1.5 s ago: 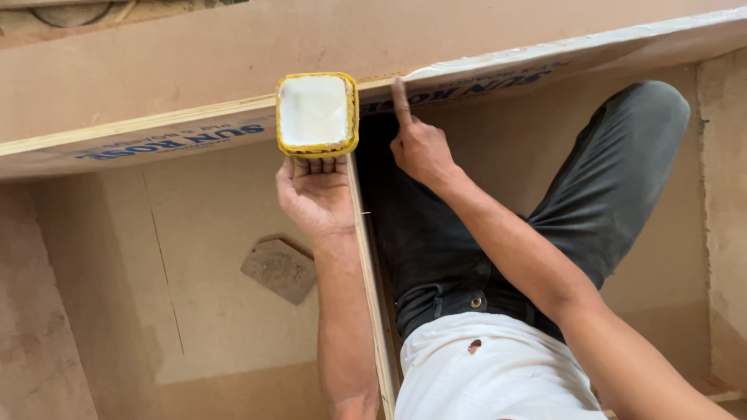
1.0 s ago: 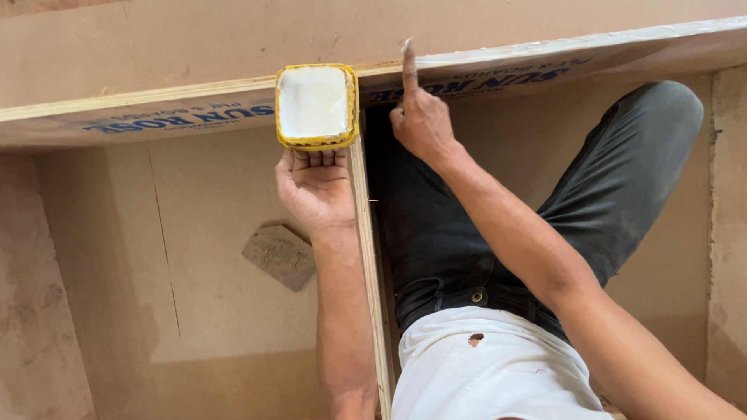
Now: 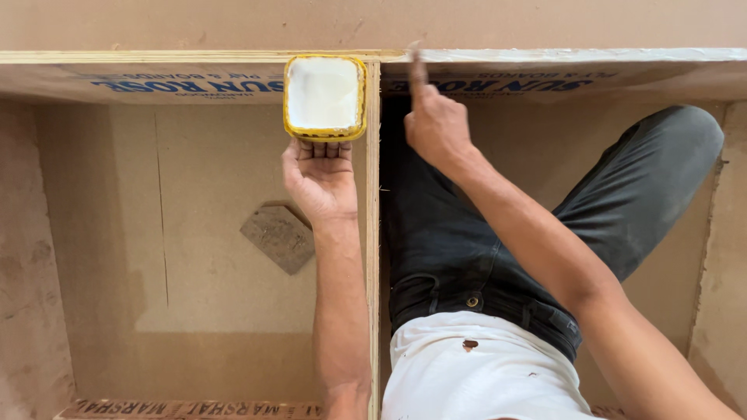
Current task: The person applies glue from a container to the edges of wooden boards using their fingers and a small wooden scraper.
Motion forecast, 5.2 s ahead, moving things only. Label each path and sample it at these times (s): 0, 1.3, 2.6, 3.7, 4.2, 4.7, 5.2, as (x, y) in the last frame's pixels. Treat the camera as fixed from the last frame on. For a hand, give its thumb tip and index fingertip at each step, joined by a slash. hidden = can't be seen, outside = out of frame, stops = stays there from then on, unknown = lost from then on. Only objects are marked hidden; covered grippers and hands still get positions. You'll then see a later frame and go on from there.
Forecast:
yellow square glue container: (324, 97) (357, 88) (308, 105) (306, 101) (310, 105) (310, 105) (303, 108)
left hand: (291, 141)/(306, 126) (316, 134)/(335, 118) (274, 153)/(296, 135) (272, 148)/(294, 134) (278, 152)/(296, 139) (276, 151)/(292, 136) (272, 152)/(289, 136)
right hand: (420, 112)/(430, 49) (381, 178)/(373, 106) (403, 120)/(378, 89) (410, 116)/(407, 53) (401, 108)/(394, 45) (401, 106)/(378, 45) (405, 108)/(373, 63)

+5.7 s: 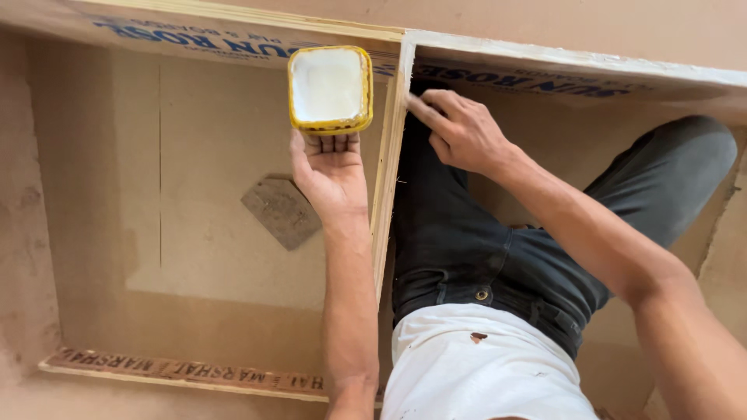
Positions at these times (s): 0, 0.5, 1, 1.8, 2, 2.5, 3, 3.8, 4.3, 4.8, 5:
yellow square glue container: (330, 89) (321, 91) (329, 87) (344, 89) (391, 95) (417, 110) (346, 191) (357, 309) (373, 308) (373, 295) (373, 300)
left hand: (291, 132)/(309, 116) (286, 139)/(304, 125) (291, 132)/(308, 117) (309, 137)/(321, 115) (357, 144)/(357, 128) (385, 160)/(392, 143) (342, 251)/(338, 227) (371, 367)/(356, 328) (388, 354)/(383, 336) (389, 339)/(385, 325) (388, 344)/(385, 329)
right hand: (435, 124)/(405, 86) (414, 74)/(413, 27) (436, 72)/(447, 16) (430, 143)/(428, 80) (431, 186)/(416, 101) (477, 170)/(461, 103) (433, 112)/(410, 51) (445, 127)/(416, 104) (434, 109)/(393, 79) (423, 113)/(387, 76) (428, 144)/(398, 114)

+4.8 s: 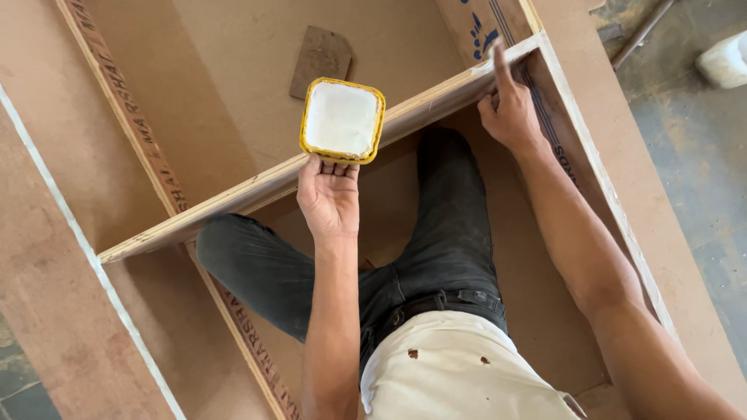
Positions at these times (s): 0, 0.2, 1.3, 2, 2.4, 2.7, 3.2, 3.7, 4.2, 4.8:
yellow square glue container: (342, 120) (337, 123) (310, 132) (284, 148) (277, 155) (272, 158) (252, 160) (251, 191) (270, 176) (218, 228)
left hand: (312, 158)/(320, 151) (307, 159)/(316, 153) (283, 172)/(293, 161) (259, 191)/(268, 178) (251, 199)/(261, 181) (242, 203)/(255, 183) (216, 205)/(235, 184) (220, 241)/(233, 218) (248, 221)/(252, 211) (186, 257)/(201, 242)
right hand: (491, 99)/(510, 38) (469, 124)/(484, 71) (460, 117)/(474, 65) (433, 137)/(443, 80) (387, 169)/(380, 121) (399, 153)/(400, 99) (362, 185)/(345, 138) (366, 171)/(370, 119) (301, 247)/(280, 184) (233, 299)/(229, 237)

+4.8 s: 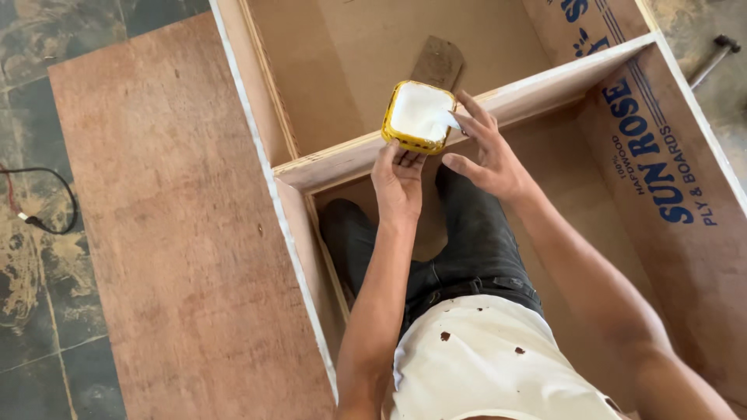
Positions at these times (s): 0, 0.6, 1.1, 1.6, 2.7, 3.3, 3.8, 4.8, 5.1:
yellow square glue container: (420, 115) (395, 122) (382, 126) (382, 122) (384, 120) (382, 123) (365, 122) (346, 133) (339, 131)
left hand: (388, 139)/(397, 131) (360, 148)/(373, 139) (341, 146)/(362, 139) (343, 146)/(362, 136) (348, 140)/(365, 133) (345, 142)/(361, 134) (329, 146)/(344, 137) (311, 158)/(328, 146) (305, 158)/(320, 147)
right hand: (442, 161)/(445, 111) (476, 124)/(498, 86) (461, 134)/(492, 93) (464, 142)/(467, 111) (483, 122)/(502, 76) (441, 150)/(450, 103) (442, 135)/(453, 87) (407, 161)/(407, 113) (407, 149)/(416, 101)

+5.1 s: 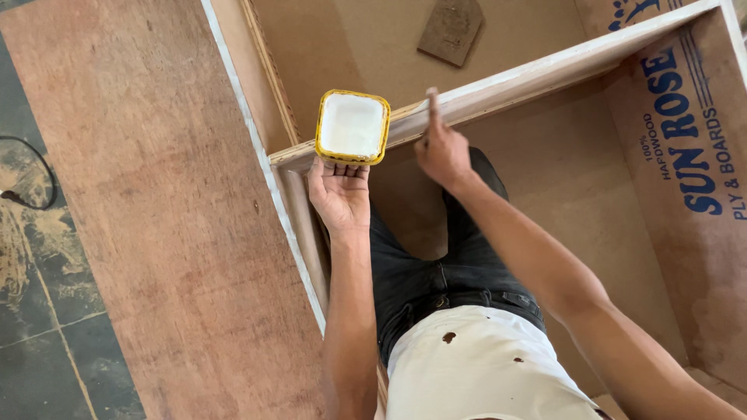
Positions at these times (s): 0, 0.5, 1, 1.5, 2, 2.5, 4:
yellow square glue container: (353, 127) (338, 130) (340, 134) (346, 137) (367, 131) (361, 129) (333, 130)
left hand: (314, 161)/(331, 146) (301, 166)/(318, 151) (303, 169)/(319, 152) (308, 168)/(325, 155) (331, 163)/(346, 148) (325, 160)/(338, 146) (309, 170)/(317, 155)
right hand: (425, 141)/(439, 87) (401, 159)/(403, 107) (403, 153)/(415, 98) (402, 167)/(402, 118) (517, 126)/(535, 77) (450, 143)/(452, 97) (378, 192)/(369, 138)

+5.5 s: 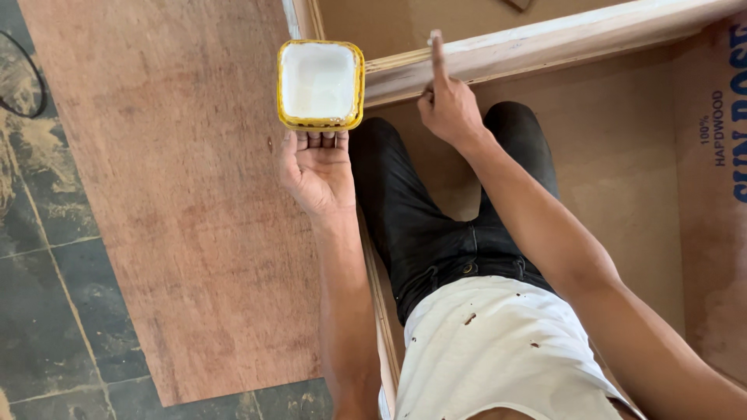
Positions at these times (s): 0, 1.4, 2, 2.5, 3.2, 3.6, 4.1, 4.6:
yellow square glue container: (320, 84) (315, 95) (341, 89) (309, 85) (282, 108) (271, 116) (267, 118) (257, 126)
left hand: (286, 137)/(297, 126) (289, 145)/(296, 133) (312, 136)/(318, 115) (289, 135)/(296, 124) (266, 161)/(273, 149) (256, 164)/(262, 156) (252, 170)/(259, 160) (245, 176)/(252, 166)
right hand: (431, 97)/(447, 35) (396, 108)/(394, 39) (362, 145)/(354, 87) (406, 122)/(404, 58) (398, 125)/(378, 75) (363, 120)/(358, 66) (376, 116)/(383, 49) (371, 117)/(389, 53)

